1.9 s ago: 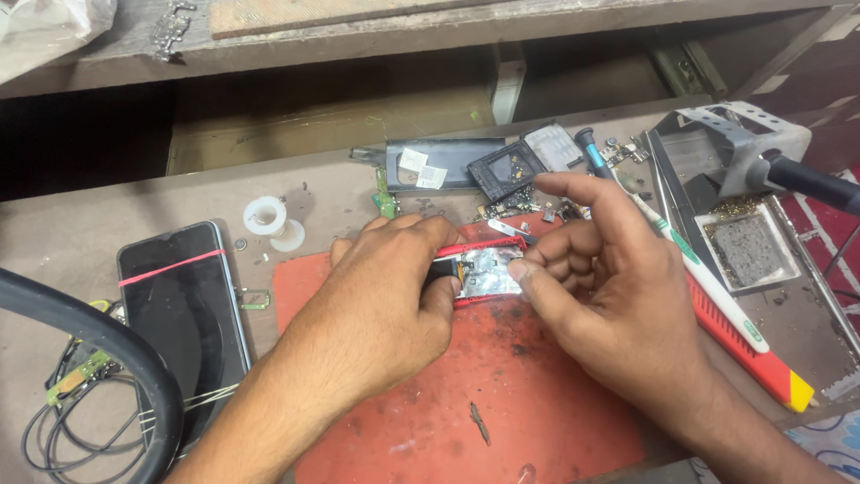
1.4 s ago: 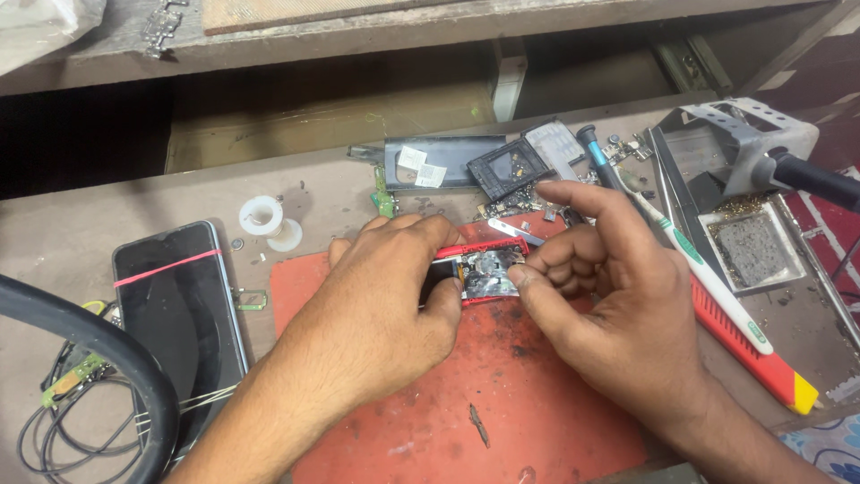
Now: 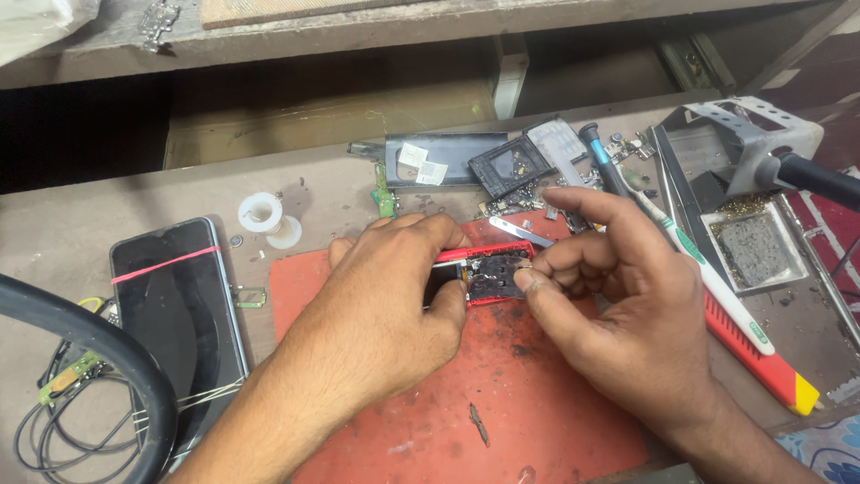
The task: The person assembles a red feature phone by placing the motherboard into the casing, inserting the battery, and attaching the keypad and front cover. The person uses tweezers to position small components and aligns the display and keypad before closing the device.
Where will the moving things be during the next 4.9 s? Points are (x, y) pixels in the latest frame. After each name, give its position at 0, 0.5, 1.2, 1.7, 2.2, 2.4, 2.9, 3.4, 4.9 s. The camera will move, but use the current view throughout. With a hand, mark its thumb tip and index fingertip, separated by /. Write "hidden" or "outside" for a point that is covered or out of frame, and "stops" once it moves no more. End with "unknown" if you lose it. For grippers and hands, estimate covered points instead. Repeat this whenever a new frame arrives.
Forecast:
red phone casing: (454, 274) (454, 274) (454, 274) (455, 271) (458, 261) (459, 261) (462, 260) (463, 259) (485, 180)
phone motherboard with display: (474, 276) (474, 275) (476, 276) (479, 274) (487, 275) (489, 275) (492, 276) (491, 274) (490, 184)
left hand: (456, 293)/(457, 262) (457, 293)/(455, 265) (457, 294)/(456, 262) (465, 288)/(454, 256) (465, 275)/(455, 269) (465, 276)/(455, 268) (467, 276)/(456, 267) (470, 274)/(459, 267) (499, 214)/(487, 206)
right hand: (527, 281)/(549, 194) (528, 280)/(555, 191) (531, 280)/(563, 186) (529, 281)/(561, 183) (529, 280)/(566, 185) (527, 275)/(572, 184) (520, 275)/(565, 190) (525, 272)/(532, 218) (564, 221)/(558, 197)

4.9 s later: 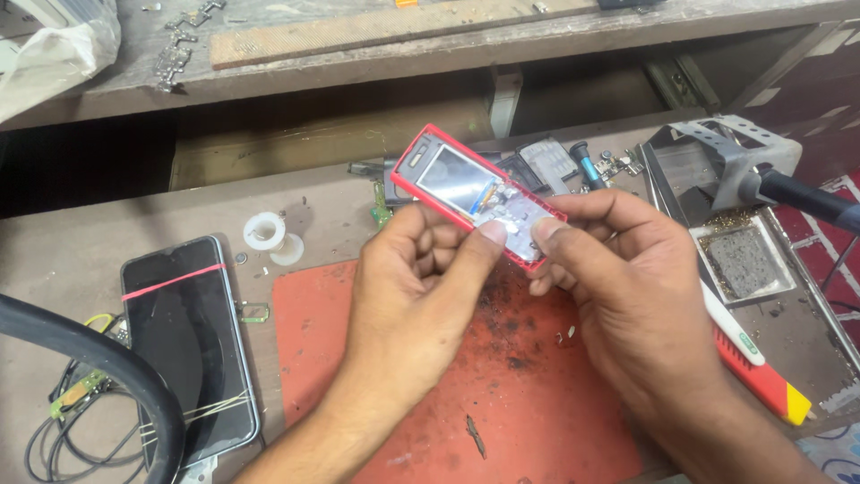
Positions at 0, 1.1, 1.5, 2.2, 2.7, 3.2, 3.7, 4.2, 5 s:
red phone casing: (477, 196) (495, 230) (496, 228) (499, 230) (487, 238) (447, 232) (444, 225) (454, 233) (406, 163)
phone motherboard with display: (481, 200) (496, 234) (497, 233) (501, 233) (488, 241) (451, 235) (447, 227) (456, 234) (408, 164)
black phone front cover: (531, 168) (531, 168) (531, 168) (531, 168) (531, 168) (531, 168) (502, 182) (562, 121) (541, 199)
rubber phone keypad: (550, 161) (550, 161) (550, 161) (550, 161) (550, 161) (550, 161) (544, 159) (538, 156) (581, 220)
left hand: (489, 228)/(479, 220) (483, 250)/(498, 247) (490, 274)/(497, 270) (475, 237)/(493, 227) (445, 213)/(450, 159) (406, 215)/(413, 146) (400, 208)/(413, 148) (411, 215)/(426, 155) (360, 166)/(355, 96)
right hand: (553, 234)/(548, 211) (522, 247)/(507, 260) (521, 251)/(507, 259) (531, 256)/(516, 247) (551, 240)/(512, 245) (566, 194)/(557, 145) (518, 212)/(468, 144) (585, 112)/(581, 37) (518, 225)/(530, 167)

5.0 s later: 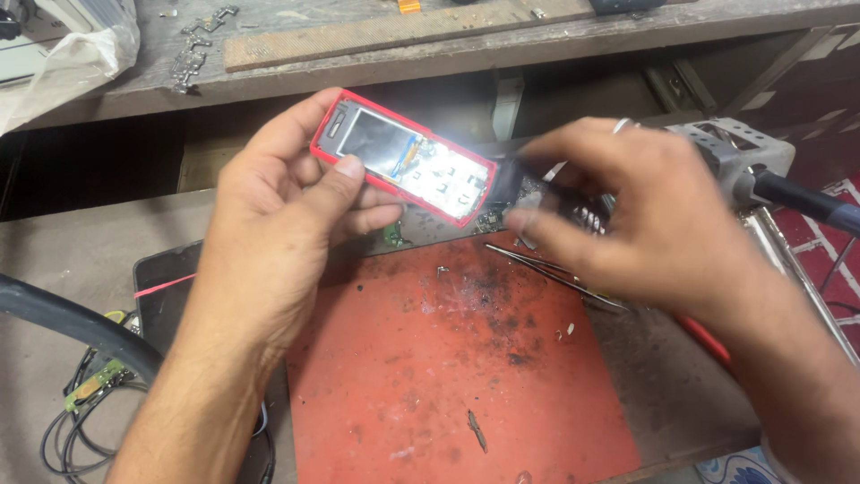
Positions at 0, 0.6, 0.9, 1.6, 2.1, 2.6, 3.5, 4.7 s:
red phone casing: (404, 159) (428, 169) (436, 180) (435, 184) (436, 186) (441, 190) (443, 194) (499, 236)
phone motherboard with display: (407, 160) (431, 172) (438, 183) (437, 186) (439, 189) (444, 192) (447, 195) (502, 236)
black phone front cover: (540, 195) (484, 303) (484, 303) (484, 303) (484, 303) (483, 299) (485, 301) (631, 205)
rubber phone keypad: (580, 215) (569, 255) (541, 222) (563, 214) (542, 269) (513, 298) (523, 310) (648, 248)
left hand: (359, 162)/(353, 92) (374, 168)/(375, 96) (384, 175)/(384, 106) (387, 178)/(386, 110) (387, 180)/(386, 112) (391, 185)/(393, 115) (393, 186)/(398, 115) (436, 209)/(451, 150)
right hand: (518, 221)/(529, 162) (501, 260)/(508, 208) (559, 231)/(538, 196) (590, 211)/(564, 175) (557, 280)/(539, 222) (537, 333)/(530, 321) (522, 350)/(514, 306) (681, 197)/(605, 182)

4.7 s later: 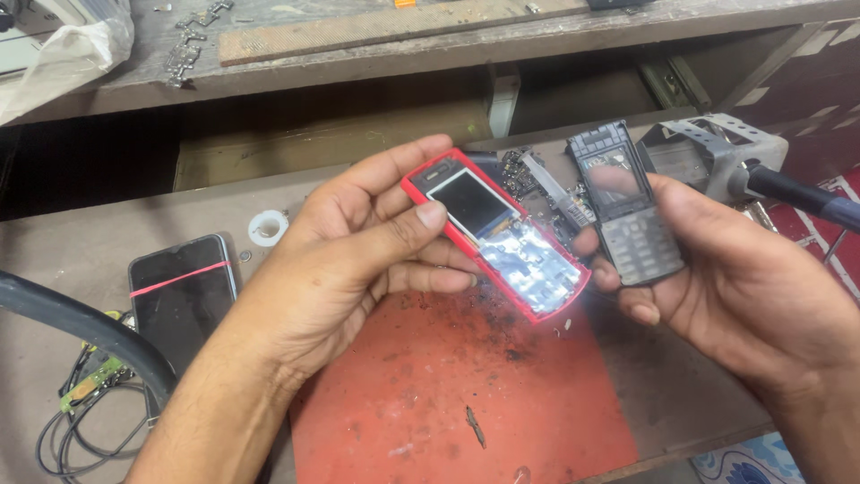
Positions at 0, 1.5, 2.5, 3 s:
red phone casing: (496, 235) (490, 254) (497, 239) (491, 225)
black phone front cover: (625, 204) (493, 227) (490, 220) (495, 207)
left hand: (433, 208)/(448, 150) (464, 227)/(467, 202) (472, 225)/(455, 152) (479, 229)/(480, 191)
right hand: (674, 196)/(600, 181) (522, 274)/(495, 228) (508, 283)/(488, 203) (534, 247)/(509, 201)

